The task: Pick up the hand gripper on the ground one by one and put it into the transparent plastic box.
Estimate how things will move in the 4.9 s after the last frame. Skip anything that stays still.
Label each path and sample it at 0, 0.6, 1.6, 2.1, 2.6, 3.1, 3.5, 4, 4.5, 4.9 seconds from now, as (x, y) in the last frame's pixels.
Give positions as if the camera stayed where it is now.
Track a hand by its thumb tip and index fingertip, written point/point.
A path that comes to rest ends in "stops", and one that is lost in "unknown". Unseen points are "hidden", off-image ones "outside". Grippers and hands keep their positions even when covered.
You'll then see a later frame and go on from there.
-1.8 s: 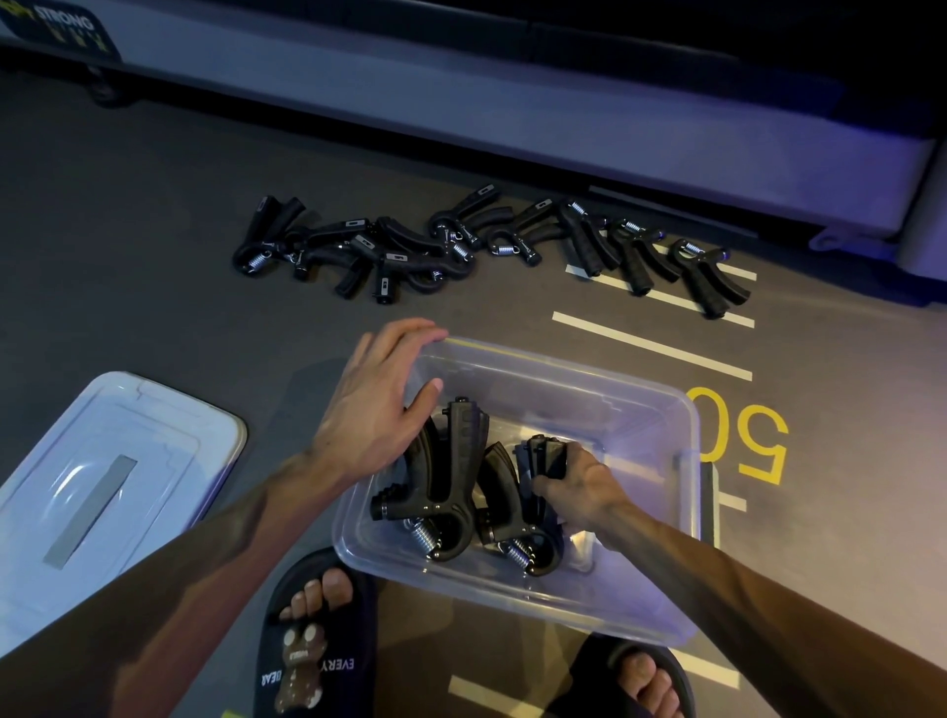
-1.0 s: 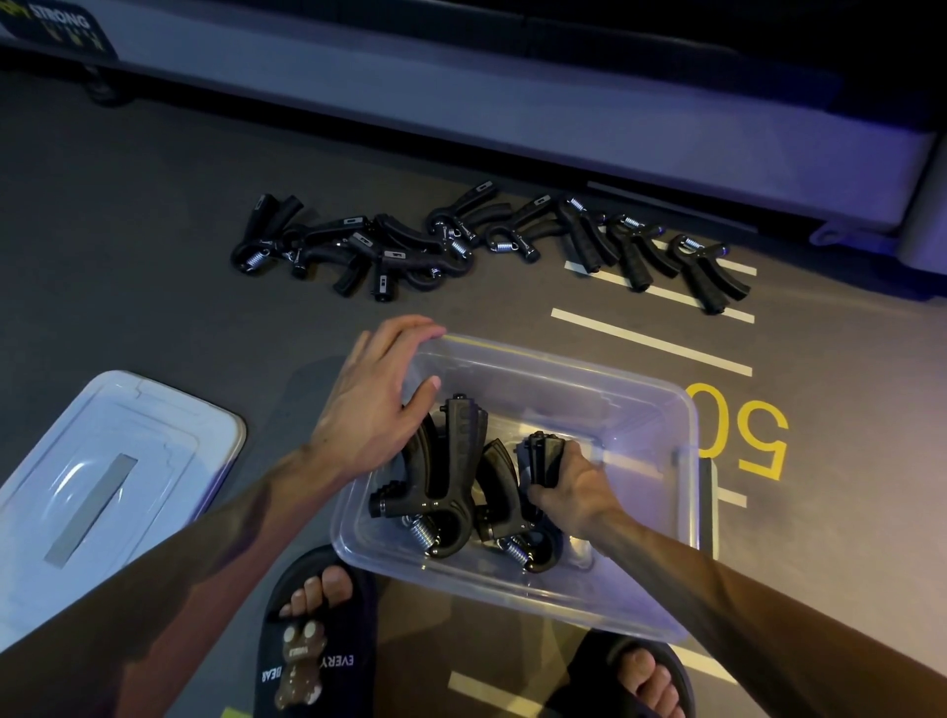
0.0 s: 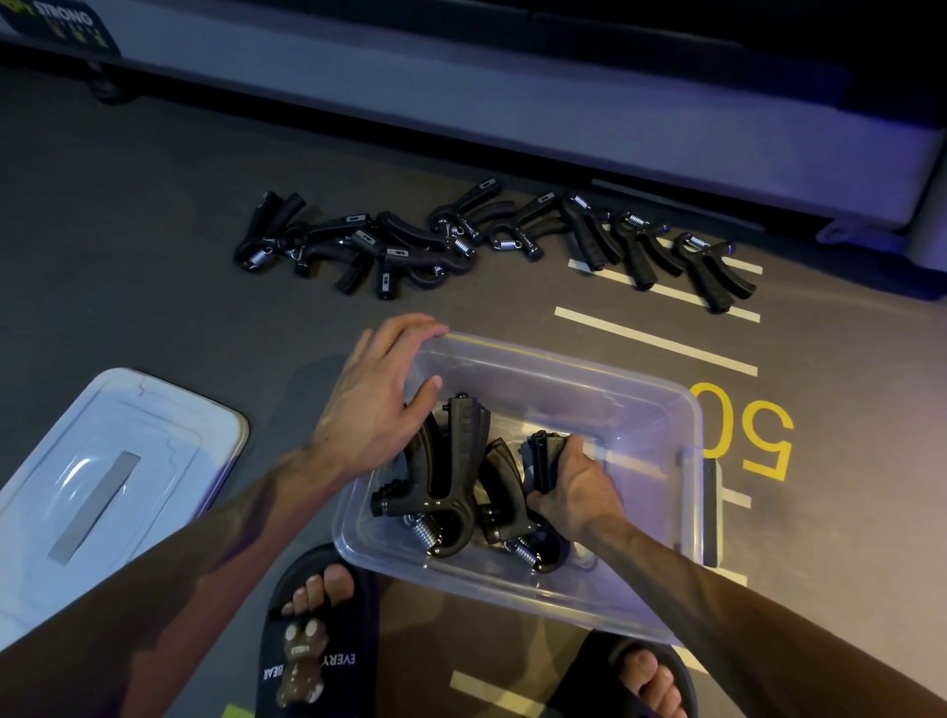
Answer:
black hand gripper: (426, 246) (426, 246) (426, 246) (426, 246) (426, 246) (433, 246) (422, 247) (550, 317) (550, 404) (576, 456)
left hand: (433, 380)/(442, 330) (434, 381)/(441, 332) (433, 382)/(442, 330) (436, 379)/(444, 330) (395, 299)/(404, 297) (396, 249)/(386, 257) (383, 244)/(385, 244) (447, 289)/(465, 266) (522, 344)/(523, 340) (496, 347)/(508, 342)
right hand: (528, 497)/(558, 461) (529, 472)/(559, 431) (529, 458)/(540, 436) (531, 446)/(553, 420) (504, 278)/(498, 284) (498, 289)/(492, 289) (511, 282)/(500, 279) (525, 317)/(446, 347) (567, 343)/(561, 369) (574, 394)/(590, 421)

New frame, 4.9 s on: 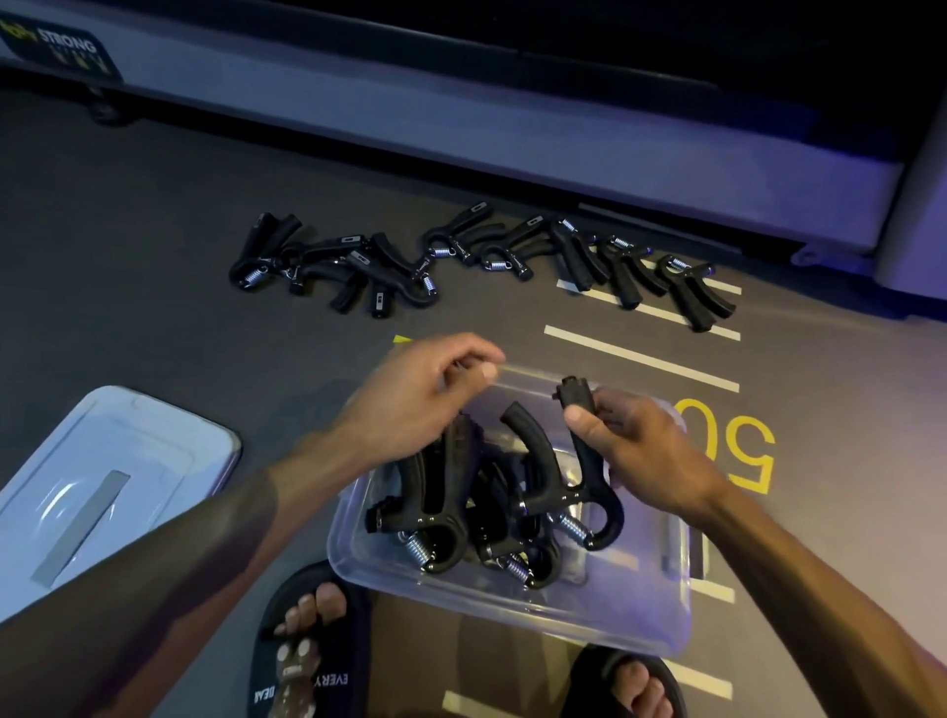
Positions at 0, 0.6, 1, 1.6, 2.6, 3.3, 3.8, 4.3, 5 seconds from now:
black hand gripper: (567, 471) (528, 523) (526, 525) (521, 521) (522, 521) (521, 522) (517, 522) (517, 523) (518, 544)
left hand: (489, 366)/(501, 361) (441, 364)/(456, 349) (440, 365)/(454, 347) (439, 365)/(454, 345) (441, 366)/(454, 344) (441, 367)/(454, 344) (440, 368)/(453, 344) (440, 368)/(453, 344) (468, 332)/(478, 327)
right hand: (564, 410)/(580, 437) (536, 481)/(543, 486) (523, 493)/(558, 479) (520, 487)/(553, 473) (529, 477)/(544, 495) (530, 489)/(542, 493) (525, 496)/(555, 476) (524, 498)/(553, 476) (587, 312)/(582, 330)

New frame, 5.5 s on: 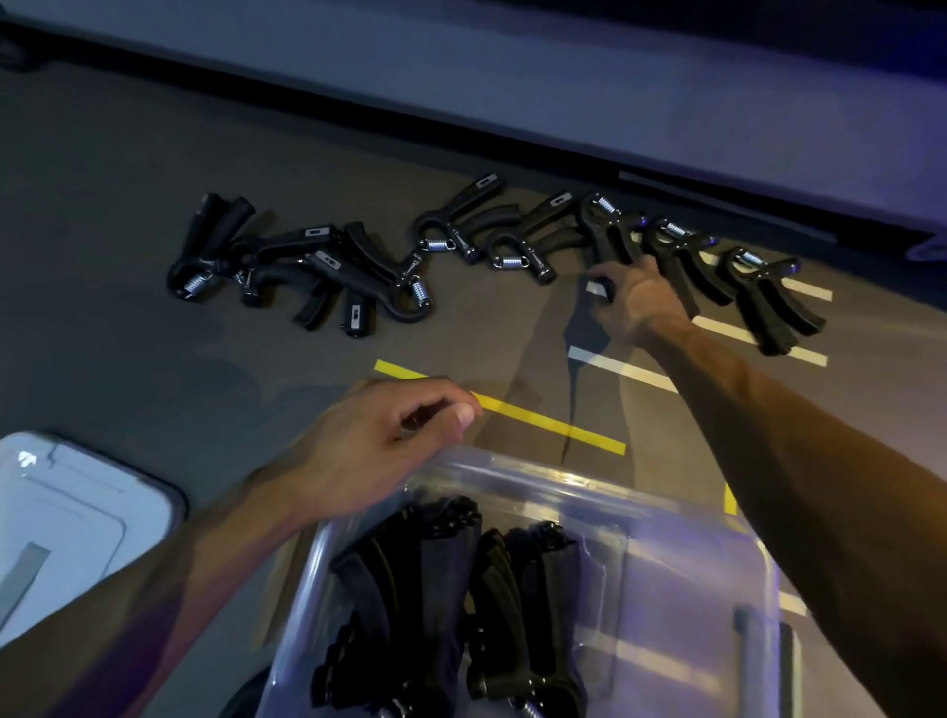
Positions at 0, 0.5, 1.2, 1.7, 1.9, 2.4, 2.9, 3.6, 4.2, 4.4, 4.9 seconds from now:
black hand gripper: (610, 240) (579, 286) (579, 550) outside (573, 709) (551, 667) (550, 657) (533, 638) stops
left hand: (463, 405)/(476, 413) (444, 397)/(463, 389) (516, 632)/(521, 578) (505, 639)/(562, 630) (499, 580)/(552, 567) (420, 514)/(451, 494) (423, 515)/(451, 494) (424, 514)/(450, 496) (421, 515)/(451, 498) (422, 512)/(455, 491) (425, 399)/(446, 392)
right hand: (595, 304)/(592, 272) (652, 298)/(631, 269) outside/(551, 590) (616, 649)/(572, 578) (623, 632)/(597, 562) (571, 609)/(552, 564) (558, 616)/(558, 556) (539, 613)/(552, 535) (539, 614)/(559, 531) (564, 569)/(572, 516) (563, 347)/(548, 332)

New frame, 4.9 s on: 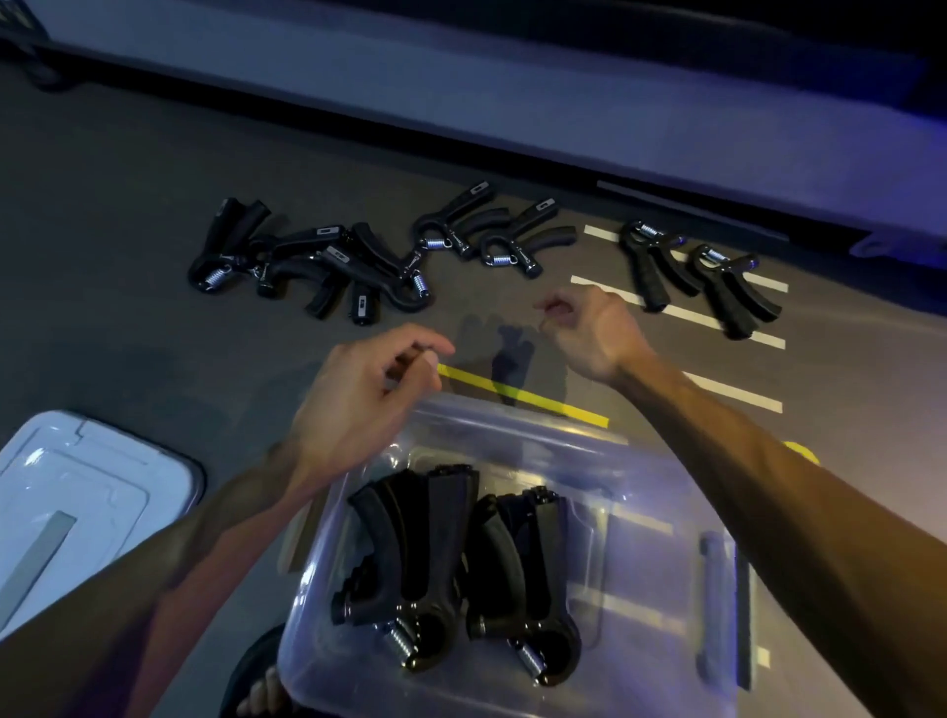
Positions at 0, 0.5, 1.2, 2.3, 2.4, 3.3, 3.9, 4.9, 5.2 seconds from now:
black hand gripper: (524, 240) (524, 240) (519, 301) (558, 493) (563, 501) (524, 589) (525, 579) (522, 572) (523, 570)
left hand: (431, 357)/(448, 352) (448, 359)/(468, 363) (436, 363)/(456, 365) (530, 589)/(560, 555) (534, 611)/(563, 570) (411, 451)/(423, 399) stops
right hand: (548, 323)/(536, 312) (522, 298)/(527, 277) (518, 328)/(536, 327) (601, 422)/(595, 480) (603, 437)/(614, 491) (559, 557)/(555, 563) (530, 550)/(563, 532) (530, 562)/(554, 561) (530, 565)/(556, 562)

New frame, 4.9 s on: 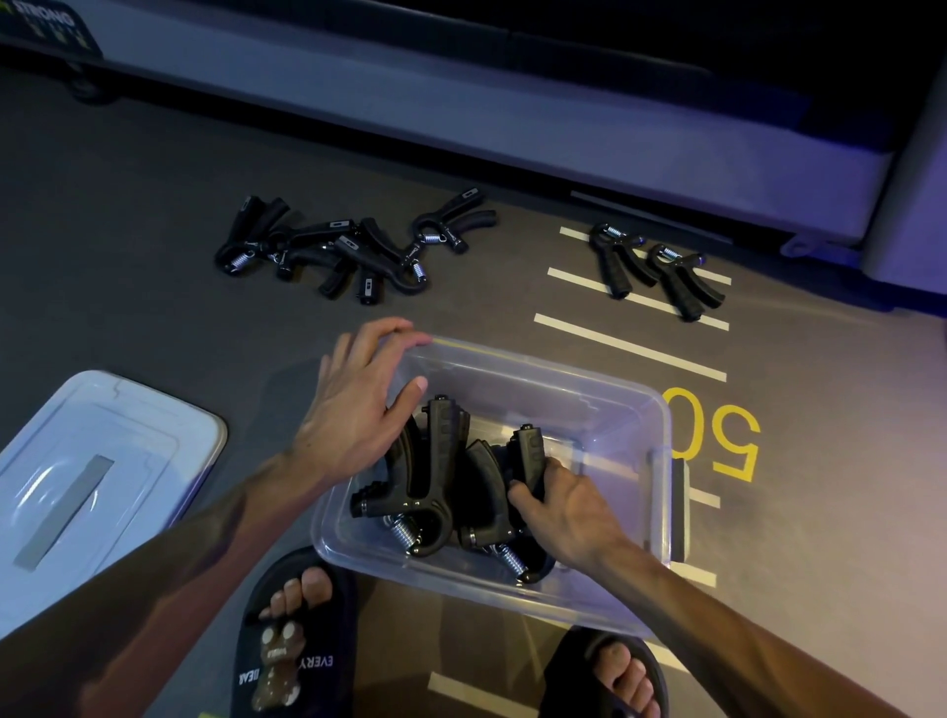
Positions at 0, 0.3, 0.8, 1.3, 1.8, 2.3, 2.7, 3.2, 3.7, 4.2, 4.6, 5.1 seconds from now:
black hand gripper: (506, 505) (507, 504) (508, 508) (507, 528) (507, 528) (507, 528) (507, 528) (507, 528) (507, 528) hidden hidden hidden
black hand gripper: (620, 258) (620, 258) (620, 258) (620, 258) (617, 258) (555, 245) (494, 276) (525, 411) (538, 464) (523, 506) (518, 505) (504, 503)
left hand: (420, 381)/(426, 339) (420, 380)/(426, 338) (428, 363)/(437, 329) (463, 311)/(472, 309) (481, 298)/(489, 312) (471, 283)/(483, 282) (473, 311)/(470, 325) (476, 419)/(491, 390) (464, 389)/(488, 354) (447, 386)/(466, 352) (446, 384)/(465, 352) (452, 391)/(468, 355)
right hand: (512, 477)/(532, 483) (512, 479)/(533, 484) (520, 493)/(531, 491) (603, 297)/(600, 306) (605, 297)/(603, 294) (600, 267)/(593, 252) (541, 366)/(512, 320) (539, 345)/(489, 385) (564, 380)/(564, 402) (554, 432)/(540, 439) (530, 448)/(536, 421) (510, 462)/(546, 460)

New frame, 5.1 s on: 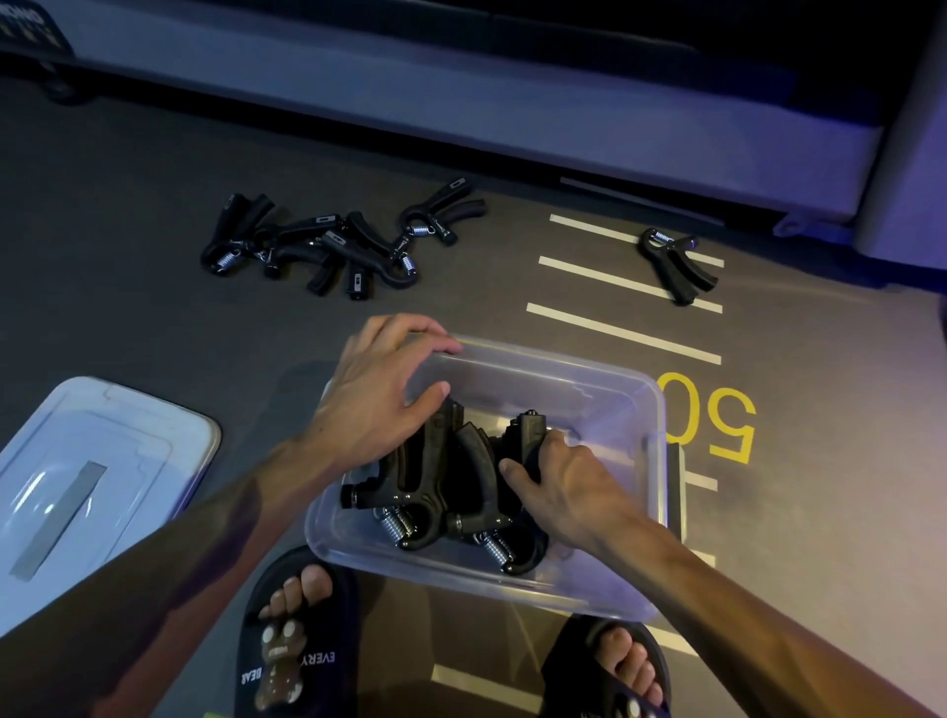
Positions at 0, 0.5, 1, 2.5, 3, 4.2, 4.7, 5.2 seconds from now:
black hand gripper: (675, 264) (675, 264) (675, 264) (675, 264) (675, 263) (659, 285) (577, 510) (563, 531)
left hand: (443, 384)/(458, 347) (444, 386)/(457, 349) (448, 390)/(458, 349) (507, 310)/(502, 339) (509, 307)/(499, 341) (469, 385)/(469, 336) (448, 396)/(448, 344) (445, 392)/(448, 346)
right hand: (504, 453)/(540, 449) (509, 462)/(540, 459) (504, 480)/(519, 463) (657, 307)/(659, 287) (656, 319)/(664, 291) (716, 252)/(745, 233) (562, 491)/(573, 464) (555, 517)/(560, 491)

